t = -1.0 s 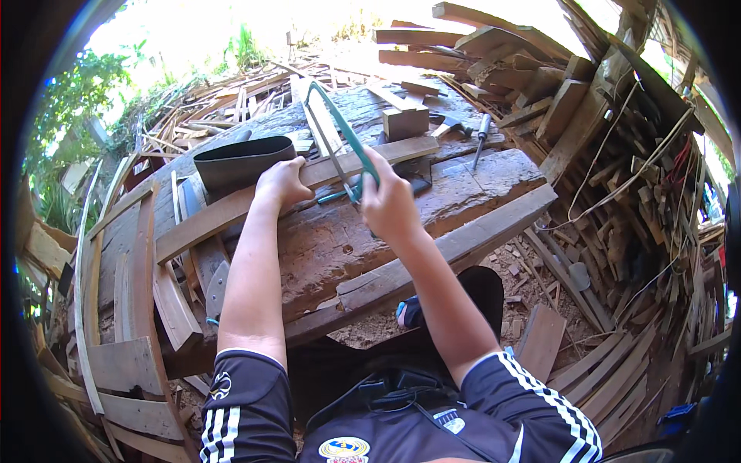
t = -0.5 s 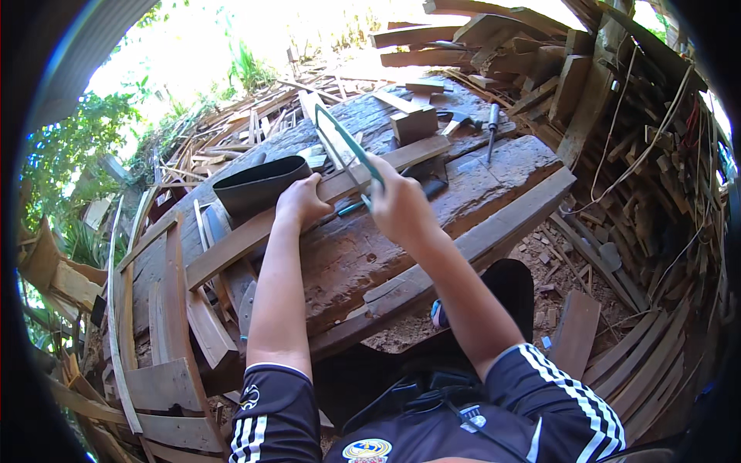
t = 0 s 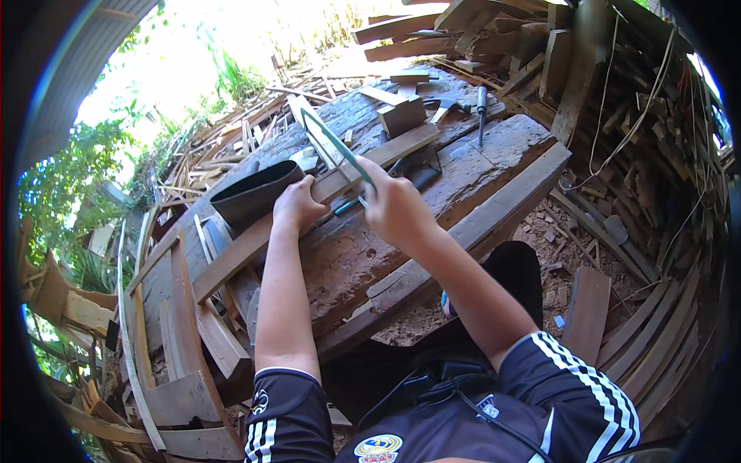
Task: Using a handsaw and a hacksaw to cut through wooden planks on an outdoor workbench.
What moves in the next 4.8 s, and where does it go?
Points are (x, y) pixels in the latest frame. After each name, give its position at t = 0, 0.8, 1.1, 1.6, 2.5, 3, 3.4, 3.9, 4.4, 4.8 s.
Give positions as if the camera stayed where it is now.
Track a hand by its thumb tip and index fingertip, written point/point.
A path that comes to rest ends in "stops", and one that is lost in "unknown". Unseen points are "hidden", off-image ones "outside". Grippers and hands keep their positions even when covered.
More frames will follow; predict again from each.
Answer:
green-framed hacksaw: (342, 148) (351, 158) (345, 167) (350, 173) (346, 144) (342, 140) (364, 174) (359, 173) (351, 169) (330, 135)
right hand: (374, 192)/(366, 160) (386, 203)/(380, 171) (384, 219)/(375, 186) (386, 224)/(377, 188) (378, 181)/(371, 152) (383, 193)/(378, 161) (396, 241)/(387, 199) (387, 232)/(378, 193) (382, 242)/(377, 194) (361, 186)/(357, 151)

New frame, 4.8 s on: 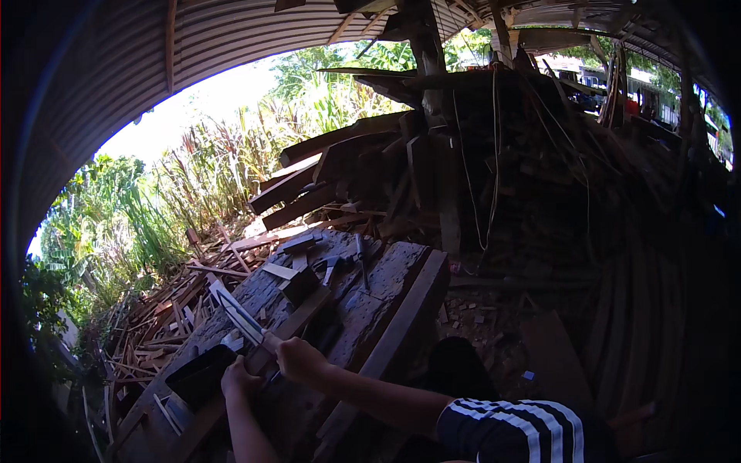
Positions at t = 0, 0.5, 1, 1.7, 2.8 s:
green-framed hacksaw: (245, 321) (244, 321) (247, 318) (261, 337) (266, 333)
right hand: (283, 356)/(271, 329) (281, 354)/(265, 328) (280, 354)/(266, 327) (309, 384)/(290, 353) (306, 381)/(292, 350)

